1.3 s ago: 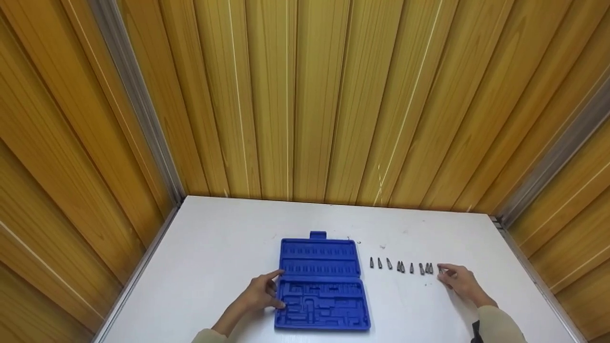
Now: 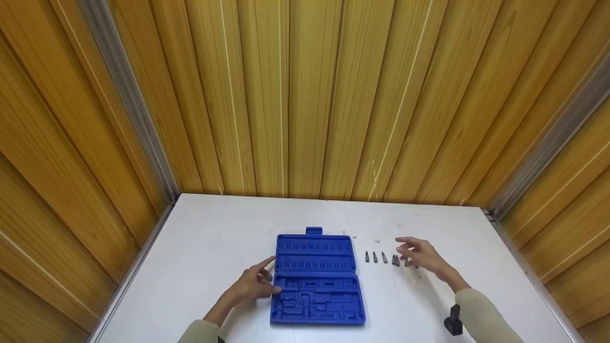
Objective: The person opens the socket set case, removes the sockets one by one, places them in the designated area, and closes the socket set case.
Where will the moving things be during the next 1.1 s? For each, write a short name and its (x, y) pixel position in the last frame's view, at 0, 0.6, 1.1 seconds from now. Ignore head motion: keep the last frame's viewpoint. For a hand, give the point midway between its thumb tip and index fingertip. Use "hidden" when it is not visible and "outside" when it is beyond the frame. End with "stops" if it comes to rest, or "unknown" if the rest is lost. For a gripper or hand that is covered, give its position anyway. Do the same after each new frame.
left hand: (281, 276) (282, 259) (284, 254)
right hand: (402, 248) (359, 251) (355, 246)

